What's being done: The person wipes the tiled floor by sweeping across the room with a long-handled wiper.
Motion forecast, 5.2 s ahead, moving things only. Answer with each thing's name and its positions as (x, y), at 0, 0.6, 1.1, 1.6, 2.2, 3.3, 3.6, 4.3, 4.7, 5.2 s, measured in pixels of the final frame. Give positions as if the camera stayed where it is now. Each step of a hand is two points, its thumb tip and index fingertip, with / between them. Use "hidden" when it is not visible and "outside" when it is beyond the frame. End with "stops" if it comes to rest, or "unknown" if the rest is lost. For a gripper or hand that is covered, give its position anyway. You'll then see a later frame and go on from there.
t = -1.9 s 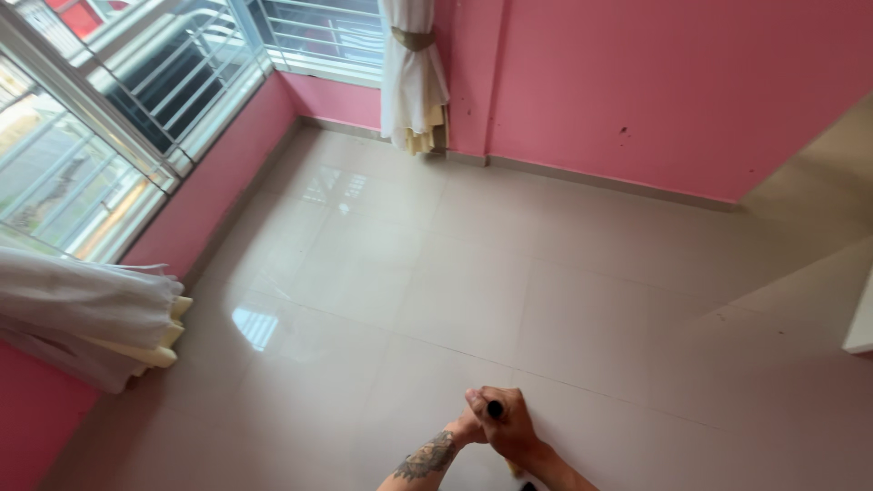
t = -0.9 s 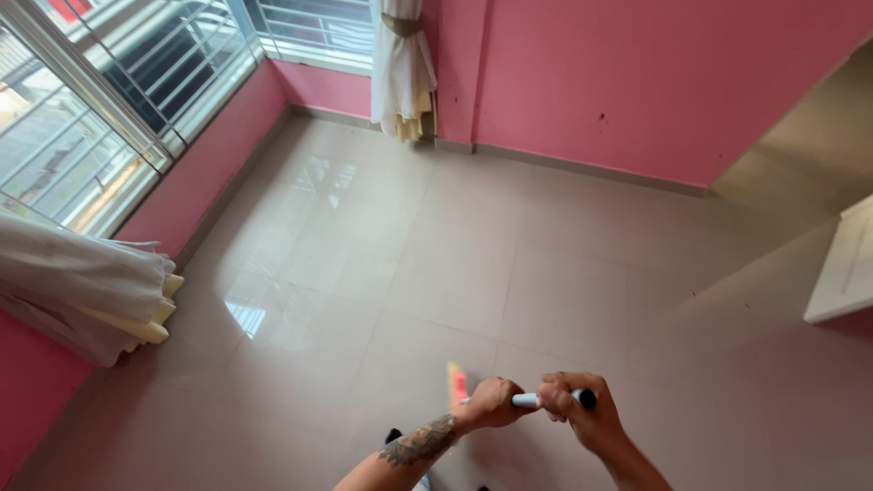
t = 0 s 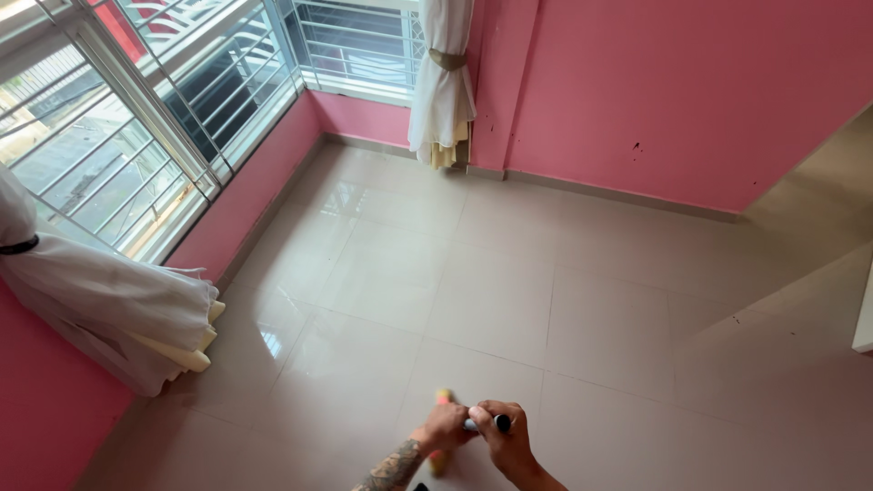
broom with pink head and white handle: (469, 424) (495, 447) outside (464, 474) (458, 486) outside outside outside outside outside
left hand: (480, 432)/(473, 428) (538, 462)/(523, 456) outside (474, 476)/(471, 468) outside outside outside outside outside outside
right hand: (474, 412)/(479, 433) (590, 450)/(590, 479) (549, 486)/outside (463, 460)/(471, 487) outside outside outside outside outside outside

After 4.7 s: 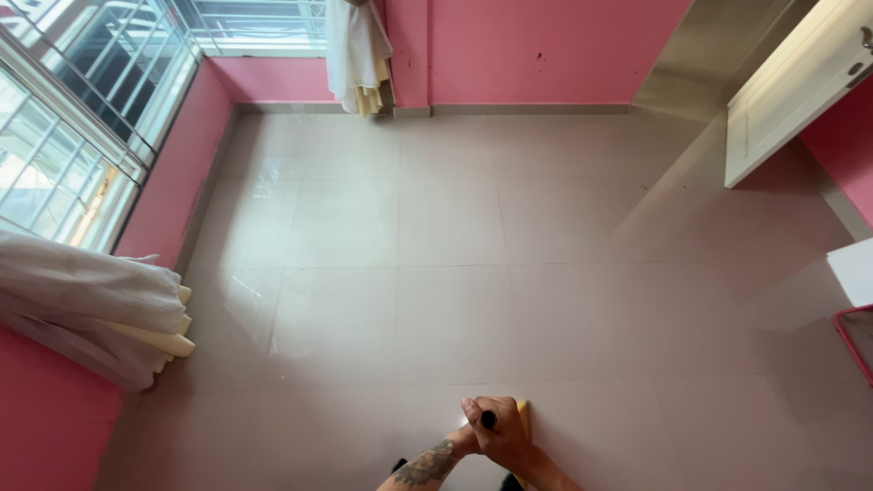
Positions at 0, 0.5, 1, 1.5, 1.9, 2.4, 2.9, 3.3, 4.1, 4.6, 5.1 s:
broom with pink head and white handle: (494, 420) (414, 399) (519, 490) outside outside (377, 471) outside (523, 470) (462, 394) (630, 359) (577, 320)
left hand: (520, 433)/(519, 431) (442, 403)/(440, 403) (542, 488)/(525, 480) outside outside/(416, 485) (418, 471)/(414, 472) outside/(570, 489) (539, 479)/(546, 467) (489, 403)/(485, 404) (621, 370)/(618, 371) (582, 338)/(582, 335)
right hand: (465, 401)/(491, 424) (473, 398)/(475, 428) (591, 488)/outside outside outside outside outside (490, 455)/(512, 481) (564, 382)/(564, 409) (676, 328)/(664, 340) (566, 296)/(585, 316)

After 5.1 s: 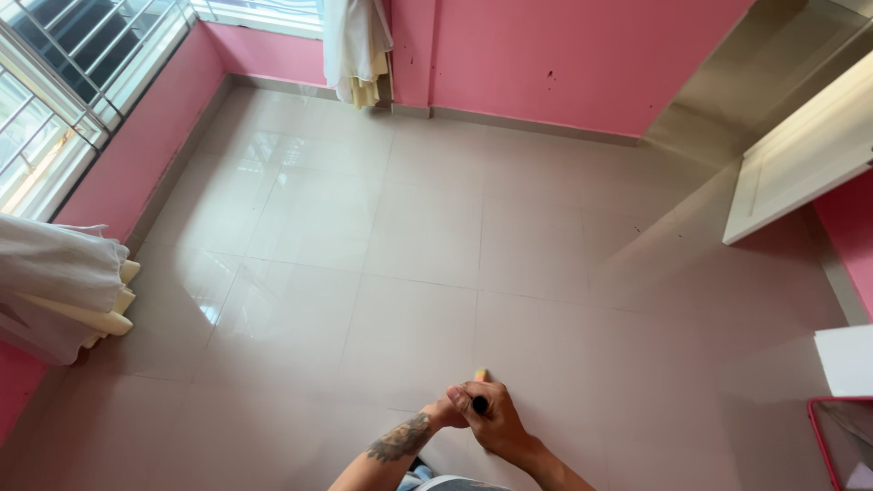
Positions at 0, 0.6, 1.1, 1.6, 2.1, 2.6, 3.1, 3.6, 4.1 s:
broom with pink head and white handle: (480, 401) (415, 329) (571, 275) (542, 250) (467, 235) (516, 204) (577, 170) (506, 187) (514, 157)
left hand: (495, 412)/(497, 407) (442, 345)/(439, 348) (571, 296)/(562, 300) (549, 277)/(553, 273) (475, 258)/(471, 259) (535, 221)/(528, 226) (583, 187)/(582, 192) (507, 211)/(502, 215) (529, 173)/(522, 177)
right hand: (451, 389)/(471, 415) (501, 312)/(496, 336) (607, 228)/(611, 254) (518, 225)/(541, 236) (514, 199)/(517, 218) (597, 150)/(607, 171) (566, 143)/(577, 155) (536, 145)/(542, 161) (579, 94)/(574, 113)

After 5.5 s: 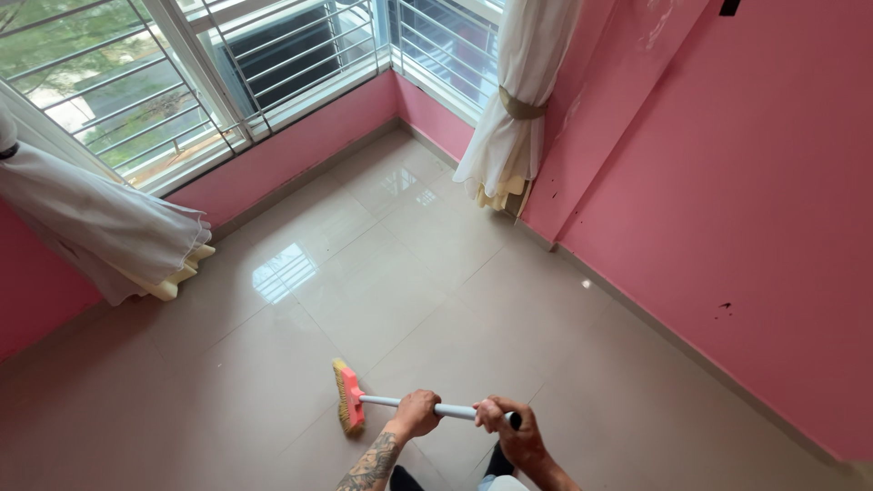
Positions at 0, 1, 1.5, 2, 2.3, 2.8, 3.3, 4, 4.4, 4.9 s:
broom with pink head and white handle: (406, 404) (499, 330) (397, 312) (498, 254) (513, 245) (440, 236) (386, 224) (442, 166) (387, 168) (363, 152)
left hand: (442, 410)/(440, 409) (518, 342)/(520, 342) (429, 321)/(428, 323) (514, 267)/(505, 270) (533, 259)/(533, 261) (452, 258)/(455, 251) (420, 237)/(416, 240) (462, 181)/(462, 184) (399, 189)/(397, 194) (393, 165)/(390, 169)
right hand: (485, 401)/(488, 429) (466, 318)/(497, 325) (467, 285)/(474, 305) (535, 200)/(545, 223) (481, 229)/(498, 242) (434, 202)/(443, 218) (449, 165)/(454, 185) (406, 150)/(425, 155) (371, 128)/(389, 138) (397, 79)/(407, 95)

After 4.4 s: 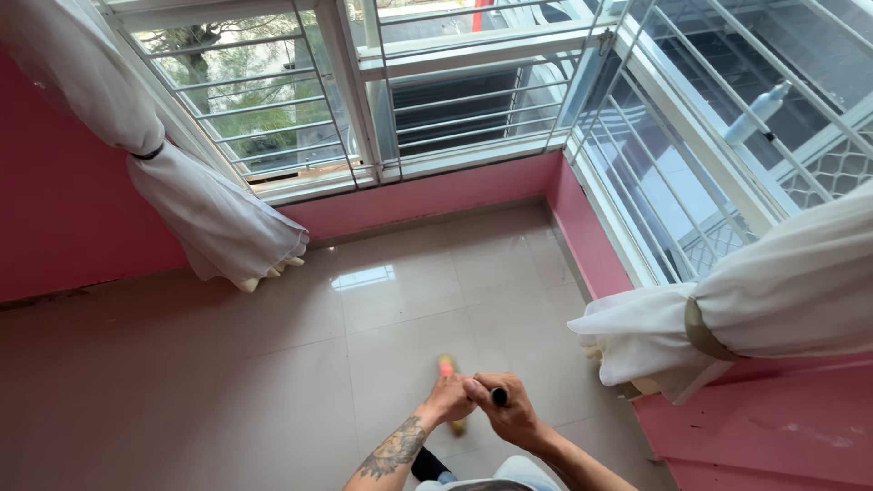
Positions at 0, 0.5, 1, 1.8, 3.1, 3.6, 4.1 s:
broom with pink head and white handle: (472, 393) (457, 341) (523, 284) (387, 292) (332, 251) (383, 268) (437, 310)
left hand: (480, 394)/(475, 395) (491, 347)/(485, 349) (551, 298)/(547, 298) (419, 291)/(417, 297) (351, 265)/(352, 263) (417, 274)/(411, 279) (464, 318)/(466, 312)
right hand: (467, 383)/(485, 401) (543, 305)/(545, 332) (499, 260)/(518, 275) (431, 233)/(441, 255) (329, 212)/(345, 232) (434, 207)/(441, 232) (385, 285)/(412, 297)

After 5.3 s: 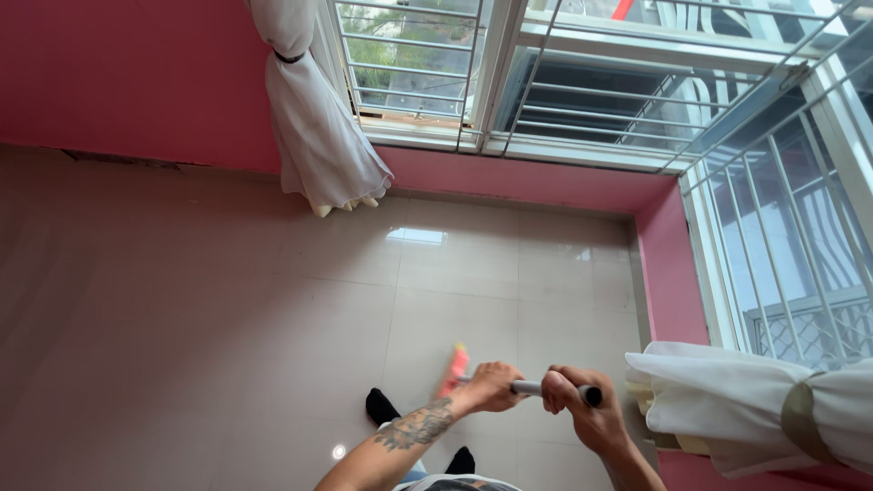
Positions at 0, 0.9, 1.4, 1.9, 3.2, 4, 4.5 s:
broom with pink head and white handle: (510, 387) (368, 355) (441, 451) outside outside (303, 490) outside
left hand: (527, 394)/(519, 396) (396, 364)/(392, 364) (472, 453)/(465, 448) outside outside outside/(343, 486) outside
right hand: (558, 372)/(562, 401) (399, 377)/(409, 401) (508, 481)/outside (425, 489)/outside outside outside outside

